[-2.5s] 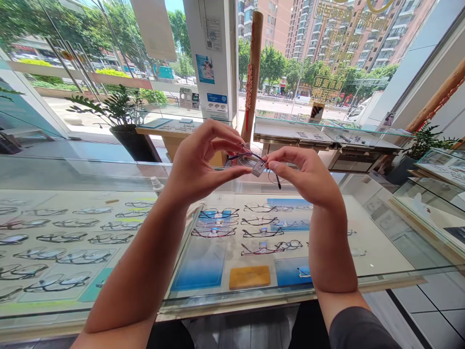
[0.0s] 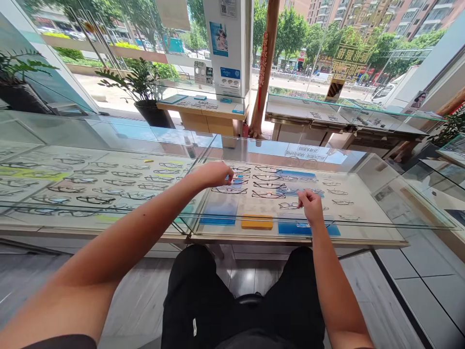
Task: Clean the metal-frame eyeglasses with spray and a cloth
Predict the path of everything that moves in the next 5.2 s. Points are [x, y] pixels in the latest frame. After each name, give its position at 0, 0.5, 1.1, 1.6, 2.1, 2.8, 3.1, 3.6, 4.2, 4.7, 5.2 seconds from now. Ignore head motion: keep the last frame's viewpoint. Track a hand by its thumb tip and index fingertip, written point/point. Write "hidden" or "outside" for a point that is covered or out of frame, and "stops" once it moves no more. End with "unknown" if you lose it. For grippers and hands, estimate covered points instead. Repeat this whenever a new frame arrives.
red metal-frame eyeglasses: [234, 180] [235, 177] [254, 145] [253, 145] [254, 146] [254, 145] [253, 145] [260, 151] [255, 148] [241, 137] [255, 146]
left hand: [229, 184]/[229, 184] [230, 177]/[230, 179] [254, 139]/[249, 144] [254, 146]/[250, 150] [254, 147]/[252, 151] [253, 148]/[251, 153] [255, 146]/[251, 151] [262, 155]/[259, 159] [257, 149]/[253, 154] [244, 137]/[240, 143] [257, 149]/[253, 154]
right hand: [298, 192]/[302, 204] [300, 192]/[302, 205] [268, 147]/[275, 159] [256, 156]/[257, 159] [257, 156]/[259, 159] [284, 139]/[283, 138] [272, 145]/[275, 143] [262, 152]/[267, 144] [272, 153]/[275, 137] [270, 150]/[272, 148] [252, 158]/[252, 152]

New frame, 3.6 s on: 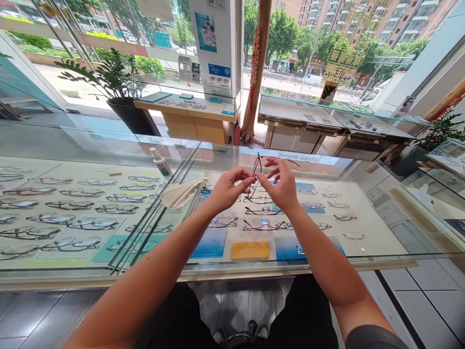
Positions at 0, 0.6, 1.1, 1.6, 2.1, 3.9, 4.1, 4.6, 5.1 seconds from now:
red metal-frame eyeglasses: [256, 174] [249, 169] [229, 157] [249, 168] [250, 170] [272, 163] [271, 162] [263, 168] [252, 173]
small spray bottle: [161, 163] [161, 163] [161, 163] [161, 163] [161, 163] [155, 155] [180, 147] [225, 170] [233, 175]
left hand: [258, 180]/[254, 182] [252, 172]/[246, 175] [234, 158]/[228, 162] [252, 174]/[246, 176] [256, 177]/[247, 179] [178, 152]/[162, 153] [189, 143]/[184, 147] [212, 145]/[228, 171] [237, 160]/[239, 176]
right hand: [258, 174]/[265, 162] [271, 173]/[275, 153] [268, 170]/[271, 166] [246, 183]/[246, 173] [248, 183]/[246, 177] [268, 165]/[265, 167] [267, 165]/[264, 167] [262, 169]/[257, 173] [254, 175]/[249, 180]

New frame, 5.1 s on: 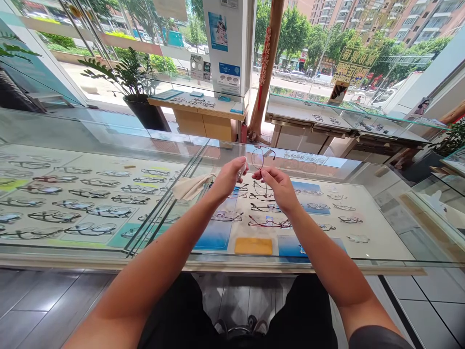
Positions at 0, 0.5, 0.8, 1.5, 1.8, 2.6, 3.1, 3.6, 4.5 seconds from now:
red metal-frame eyeglasses: [259, 170] [264, 168] [267, 167] [273, 163] stops
small spray bottle: [240, 171] [246, 174] [251, 177] [193, 139] [175, 147] [162, 154] [163, 155] stops
beige cleaning cloth: [190, 188] [190, 188] [190, 188] [190, 188] [190, 188] [190, 188] [190, 188] [192, 187] [213, 166]
left hand: [246, 157]/[247, 172] [252, 162]/[251, 176] [258, 171]/[253, 182] [202, 146]/[199, 140] [186, 154]/[180, 148] [180, 160]/[168, 154] [173, 142]/[147, 137] [204, 183]/[199, 179] [224, 139]/[229, 153]
right hand: [261, 171]/[256, 177] [268, 167]/[261, 172] [272, 163]/[265, 169] [276, 160]/[271, 165] stops

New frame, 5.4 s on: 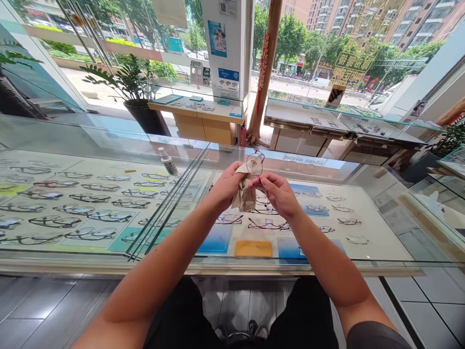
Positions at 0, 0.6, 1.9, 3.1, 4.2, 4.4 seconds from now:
red metal-frame eyeglasses: [256, 174] [270, 165] [268, 168] [283, 161] [257, 173] [257, 173]
left hand: [254, 169]/[246, 172] [244, 166]/[246, 169] [246, 165]/[251, 166] [255, 172]/[256, 171] [252, 166]/[251, 167] [246, 162]/[251, 170]
right hand: [262, 179]/[257, 184] [276, 166]/[269, 171] [268, 169]/[263, 173] [281, 163]/[277, 165] [256, 178]/[251, 182] [256, 179]/[251, 182]

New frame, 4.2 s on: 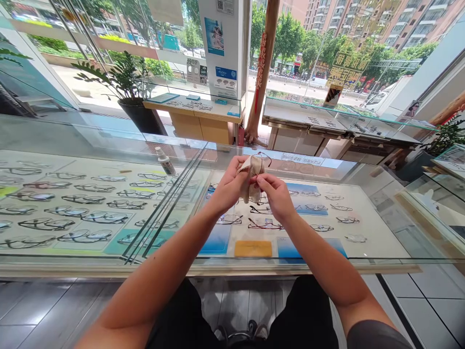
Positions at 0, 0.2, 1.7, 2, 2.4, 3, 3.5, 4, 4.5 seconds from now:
left hand: [252, 165]/[251, 166] [246, 161]/[251, 169] [256, 172]/[258, 167] [257, 175]/[256, 168] [257, 174]/[253, 166] [250, 164]/[249, 171] [258, 177]/[256, 169] [255, 168]/[248, 178] [258, 178]/[253, 172]
right hand: [257, 178]/[251, 181] [256, 178]/[251, 182] [253, 183]/[250, 187] [253, 184]/[251, 188] [252, 182]/[251, 187] [251, 185]/[246, 190] [257, 182]/[251, 185] [252, 186]/[247, 189] [258, 181]/[253, 186]

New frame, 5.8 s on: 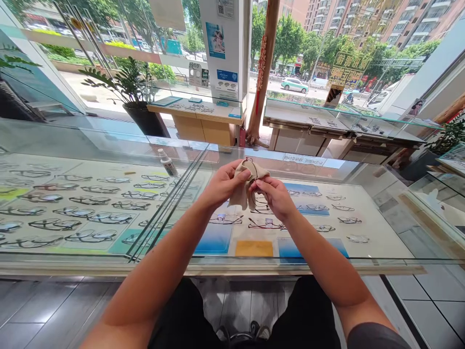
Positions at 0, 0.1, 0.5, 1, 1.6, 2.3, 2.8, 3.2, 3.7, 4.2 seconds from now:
red metal-frame eyeglasses: [254, 177] [252, 177] [253, 177] [270, 166] [266, 168] [258, 164] [260, 166] [259, 166] [262, 165] [268, 162]
beige cleaning cloth: [246, 184] [247, 180] [248, 184] [254, 188] [257, 192] [250, 177] [253, 189] stops
left hand: [253, 172]/[252, 174] [256, 174]/[252, 174] [248, 163]/[248, 177] [254, 167]/[257, 181] [265, 179]/[263, 193] [263, 174]/[262, 170] [261, 175]/[264, 180] [258, 169]/[261, 172] [263, 179]/[266, 173] [251, 163]/[251, 179]
right hand: [254, 182]/[252, 188] [253, 183]/[250, 189] [254, 182]/[252, 188] [273, 168]/[269, 172] [270, 170]/[266, 173] [259, 162]/[255, 165] [262, 165]/[258, 166] [257, 167]/[253, 167] [262, 165]/[257, 167] [269, 162]/[265, 164]

